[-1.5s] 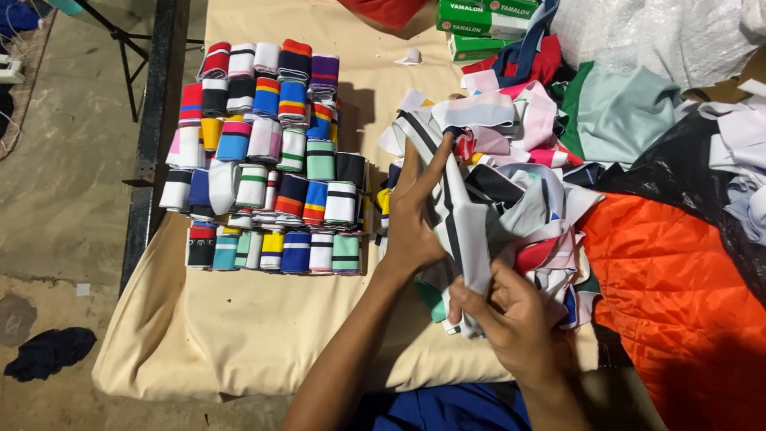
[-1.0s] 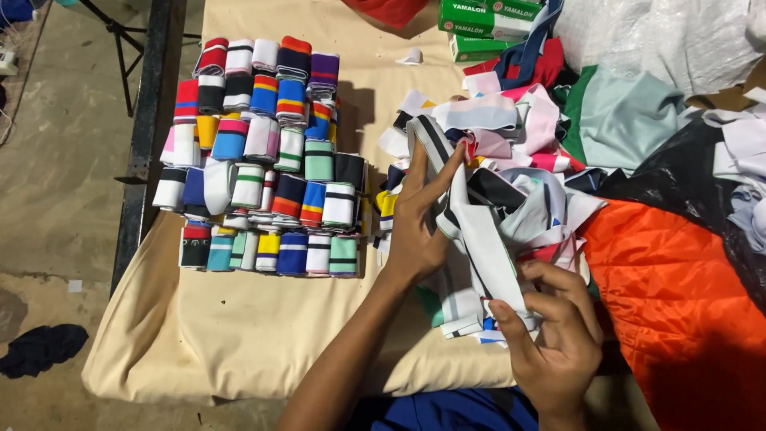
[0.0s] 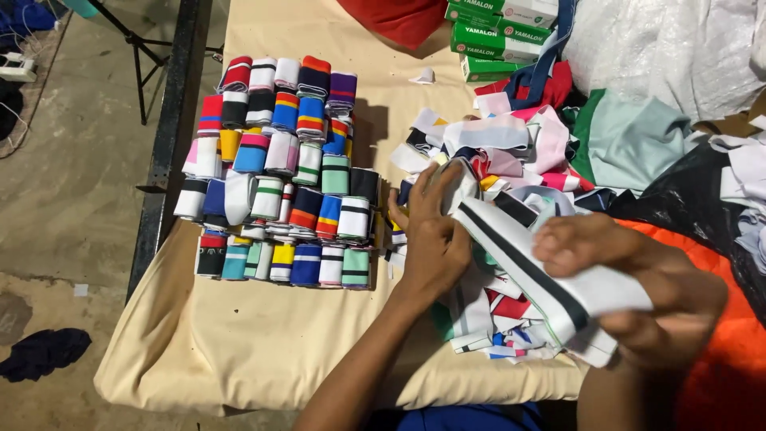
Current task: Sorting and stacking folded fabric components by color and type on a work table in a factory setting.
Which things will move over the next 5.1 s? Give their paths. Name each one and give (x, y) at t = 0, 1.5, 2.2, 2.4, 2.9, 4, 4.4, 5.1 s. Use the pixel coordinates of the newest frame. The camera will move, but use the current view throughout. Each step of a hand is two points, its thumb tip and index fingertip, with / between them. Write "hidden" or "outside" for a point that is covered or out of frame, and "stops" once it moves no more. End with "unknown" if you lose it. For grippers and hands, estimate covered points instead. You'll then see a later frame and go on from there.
white fabric strip with black stripe: (539, 273) (483, 202) (471, 215) (476, 219) (462, 211) (464, 225) (470, 218) (469, 217)
left hand: (461, 225)/(466, 241) (474, 220)/(470, 181) (486, 225)/(485, 201) (486, 216)/(488, 202) (445, 192)/(452, 203) (452, 196)/(449, 240) (471, 205)/(471, 201) (460, 198)/(461, 197)
right hand: (618, 328)/(591, 311) (486, 209)/(481, 210) (493, 196)/(466, 212) (490, 194)/(469, 223) (476, 213)/(483, 182) (465, 209)/(462, 211) (486, 195)/(477, 217) (483, 195)/(478, 212)

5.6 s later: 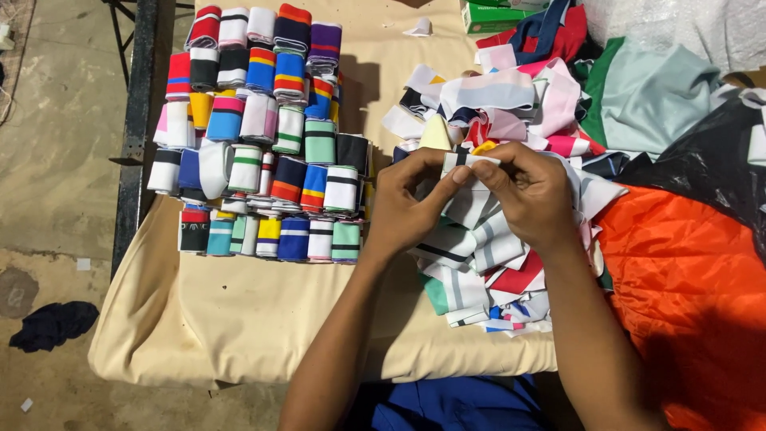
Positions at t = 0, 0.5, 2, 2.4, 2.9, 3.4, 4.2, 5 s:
white fabric strip with black stripe: (470, 180) (472, 165) (471, 154) (475, 149) (476, 149) (468, 175) (471, 166) (466, 155)
left hand: (463, 171)/(461, 166) (465, 173)/(462, 159) (456, 166)/(458, 153) (432, 150)/(446, 132) (454, 163)/(454, 146) (431, 161)/(458, 153) (449, 161)/(459, 140) (457, 167)/(432, 115)
right hand: (478, 158)/(475, 168) (476, 168)/(478, 156) (476, 164)/(476, 155) (484, 160)/(483, 154) (487, 159)/(485, 151) (490, 169)/(479, 159) (491, 151)/(485, 130) (486, 154)/(491, 135)

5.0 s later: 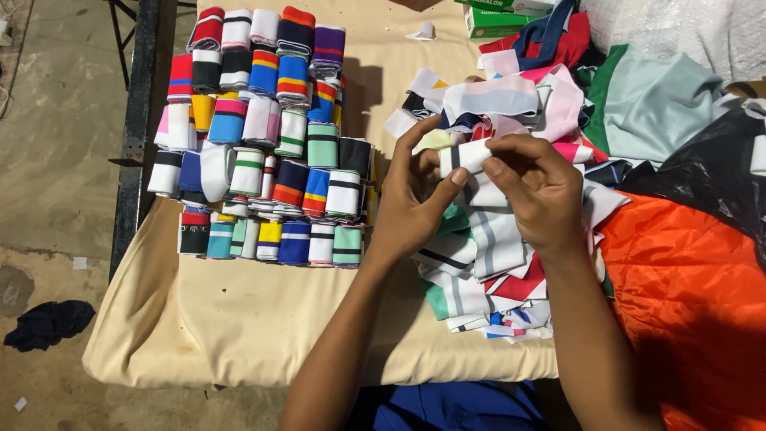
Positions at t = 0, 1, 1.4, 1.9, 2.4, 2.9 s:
white fabric strip with black stripe: (468, 160) (463, 157) (471, 169) (475, 174) (475, 170) (481, 168)
left hand: (459, 173)/(435, 120) (454, 170)/(439, 131) (450, 172)/(438, 123) (467, 179)/(463, 154) (459, 174)/(464, 156) (457, 175)/(463, 163)
right hand: (489, 160)/(494, 140) (484, 165)/(473, 166) (488, 169)/(483, 159) (508, 176)/(485, 155) (484, 176)/(480, 158) (492, 171)/(485, 152)

